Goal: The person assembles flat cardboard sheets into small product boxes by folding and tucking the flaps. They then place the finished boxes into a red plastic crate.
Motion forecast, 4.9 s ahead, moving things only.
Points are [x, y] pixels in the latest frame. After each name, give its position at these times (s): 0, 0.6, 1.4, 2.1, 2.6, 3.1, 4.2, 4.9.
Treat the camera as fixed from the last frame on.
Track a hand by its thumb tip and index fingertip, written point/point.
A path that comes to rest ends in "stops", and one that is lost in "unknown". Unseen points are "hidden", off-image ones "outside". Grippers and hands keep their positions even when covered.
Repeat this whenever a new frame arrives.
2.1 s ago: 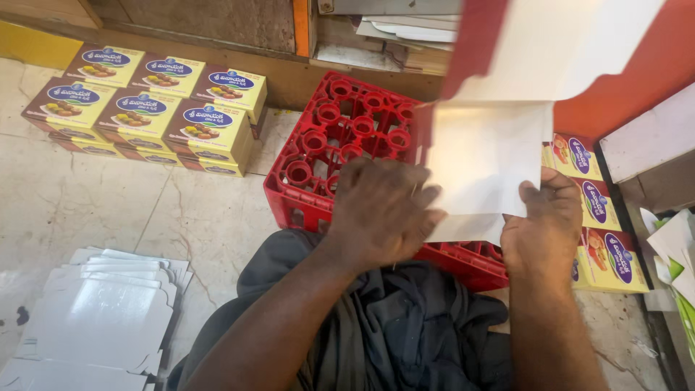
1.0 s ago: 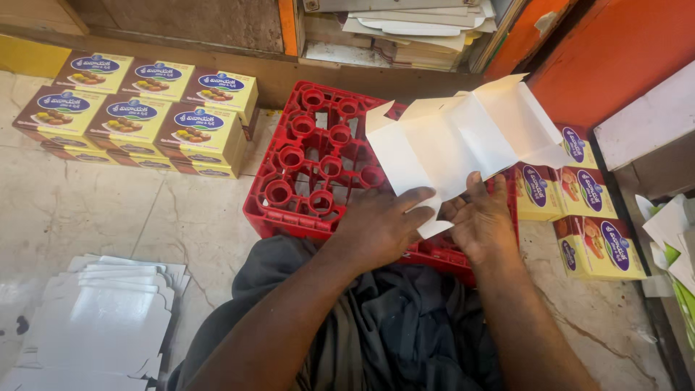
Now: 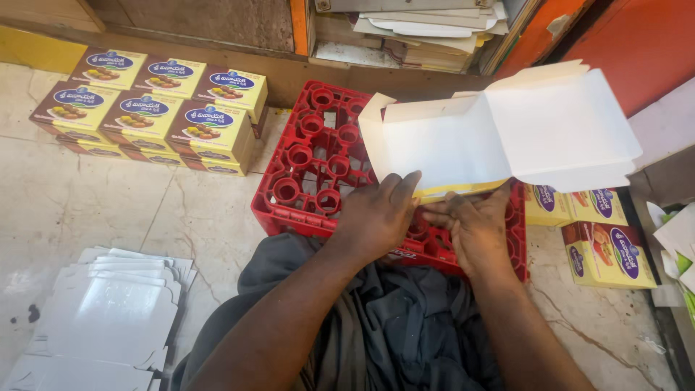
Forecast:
yellow and maroon cardboard sweet box: [478, 141] [480, 132] [459, 156] [387, 138] [396, 137] [407, 132] [404, 143] [432, 142]
left hand: [415, 202]/[415, 174] [420, 210]/[419, 194] [406, 184]/[386, 153] [387, 172]/[351, 141] [398, 178]/[357, 139] [406, 186]/[367, 137] [385, 159]/[328, 124] [409, 197]/[433, 165]
right hand: [452, 194]/[483, 170] [447, 195]/[511, 168] [500, 191]/[488, 147] [434, 219]/[445, 197] [438, 200]/[451, 201] [429, 201]/[436, 197] [438, 185]/[486, 157] [443, 199]/[490, 158]

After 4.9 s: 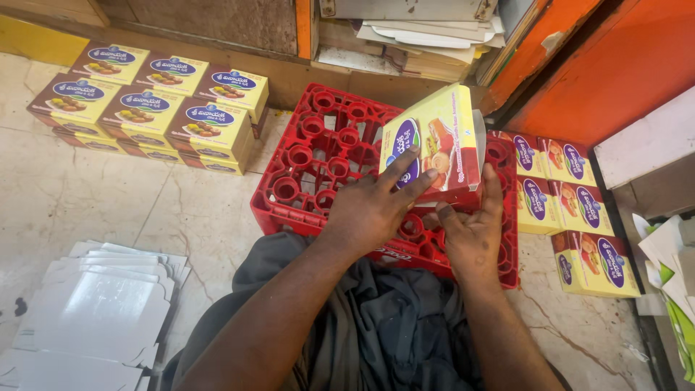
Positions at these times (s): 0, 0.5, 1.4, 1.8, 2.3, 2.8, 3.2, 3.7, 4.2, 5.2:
yellow and maroon cardboard sweet box: [434, 150] [434, 154] [446, 182] [439, 171] [433, 169] [434, 168] [434, 168] [432, 169] [424, 159] [426, 170]
left hand: [410, 203]/[435, 172] [407, 209]/[435, 173] [424, 215]/[432, 193] [428, 218]/[428, 188] [410, 201]/[409, 192] [410, 208]/[401, 199] [413, 207]/[407, 191] [410, 211]/[417, 187] [413, 205]/[395, 187] [447, 201]/[428, 154]
right hand: [443, 206]/[490, 167] [444, 209]/[486, 169] [495, 205]/[498, 180] [477, 204]/[486, 183] [473, 200]/[476, 187] [474, 209]/[476, 188] [471, 204]/[473, 189] [467, 203]/[476, 190] [465, 199]/[464, 181] [421, 221]/[474, 177]

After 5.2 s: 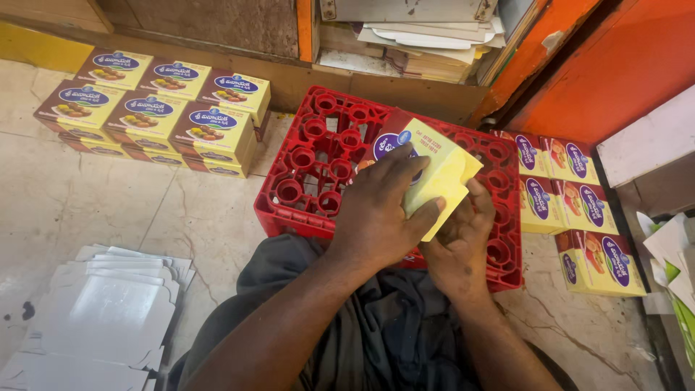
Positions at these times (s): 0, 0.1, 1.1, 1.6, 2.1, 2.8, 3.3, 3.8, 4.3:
left hand: [442, 202]/[423, 157] [433, 201]/[420, 158] [419, 207]/[421, 171] [396, 191]/[390, 166] [390, 189]/[387, 164] [381, 184]/[389, 166] [386, 188]/[378, 173] [390, 193]/[377, 160] [380, 179]/[380, 162]
right hand: [418, 223]/[470, 178] [419, 222]/[468, 179] [417, 230]/[452, 193] [445, 210]/[473, 182] [428, 212]/[427, 190] [433, 211]/[438, 191] [438, 206]/[442, 191] [435, 204]/[460, 172] [429, 210]/[454, 184]

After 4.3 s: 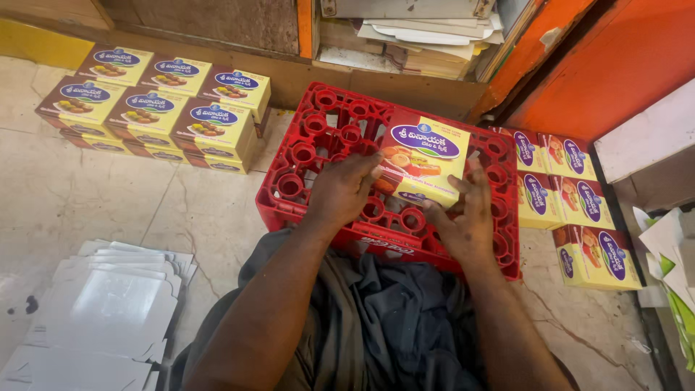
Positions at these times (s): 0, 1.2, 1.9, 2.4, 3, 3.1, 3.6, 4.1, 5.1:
yellow and maroon cardboard sweet box: [424, 159] [544, 253] [542, 246] [536, 246] stops
flat white cardboard box blank: [100, 335] [100, 335] [100, 335] [100, 335] [100, 335] [100, 335] [100, 335] [73, 341] [22, 369]
left hand: [381, 172]/[380, 155] [382, 185]/[371, 168] [388, 194]/[379, 180] [388, 193]/[376, 172] [387, 193]/[377, 170] [387, 193]/[377, 171] [377, 182]/[371, 181] [187, 276]/[139, 271] [125, 299]/[123, 301]
right hand: [430, 203]/[454, 176] [503, 272]/[548, 269] [513, 257]/[545, 260] [605, 286]/[594, 293] [594, 272]/[582, 264] [588, 271]/[581, 271] [443, 208]/[452, 190] [376, 240]/[380, 213] [360, 231]/[363, 203]

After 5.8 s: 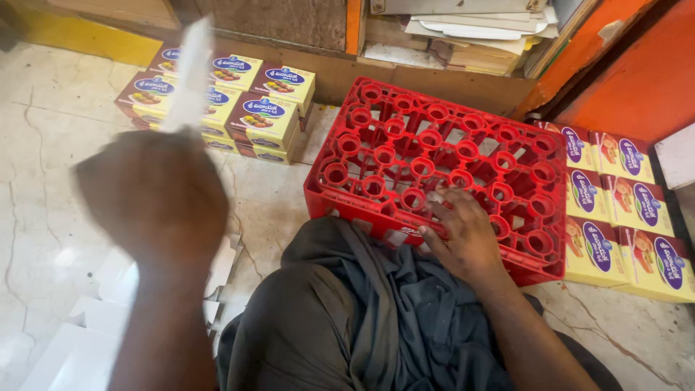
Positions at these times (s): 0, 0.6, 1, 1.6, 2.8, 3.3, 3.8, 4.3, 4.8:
flat white cardboard box blank: [190, 87] [489, 155] [478, 148] [480, 143] [478, 141] [477, 144] [459, 146] [413, 153] [392, 163]
left hand: [185, 157]/[186, 163] [432, 244]/[425, 222] [440, 235]/[424, 223] [436, 214]/[422, 212] [425, 211]/[422, 174] [420, 219]/[432, 190] [413, 237]/[425, 198] [417, 228]/[424, 221] [440, 227]/[431, 220]
right hand: [424, 227]/[433, 201] [488, 253]/[499, 222] [480, 248]/[480, 228] [476, 230]/[477, 219] [460, 266]/[472, 216] [418, 265]/[443, 213] [433, 264]/[452, 221] [490, 228]/[486, 219] [476, 239]/[480, 229]

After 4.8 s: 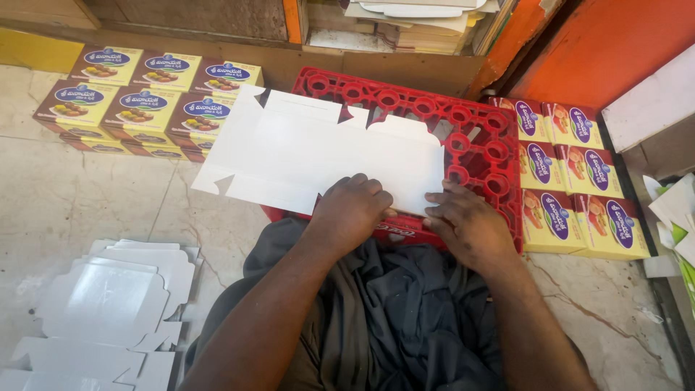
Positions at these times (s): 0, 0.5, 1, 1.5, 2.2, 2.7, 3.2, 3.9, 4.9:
flat white cardboard box blank: [324, 155] [322, 154] [321, 156] [328, 157] [345, 162] [358, 164] [358, 166] [362, 164] [372, 167]
left hand: [389, 214]/[380, 208] [393, 194]/[381, 184] [372, 191]/[358, 160] [374, 196]/[366, 167] [386, 201]/[382, 175] [373, 236]/[382, 201] [377, 199]/[378, 187] [376, 200]/[374, 175] [377, 208]/[382, 185]
right hand: [426, 222]/[430, 212] [408, 218]/[420, 186] [375, 245]/[396, 191] [358, 252]/[382, 188] [372, 255]/[406, 194] [383, 253]/[404, 192] [385, 253]/[408, 193] [372, 256]/[387, 195] [379, 251]/[389, 192]

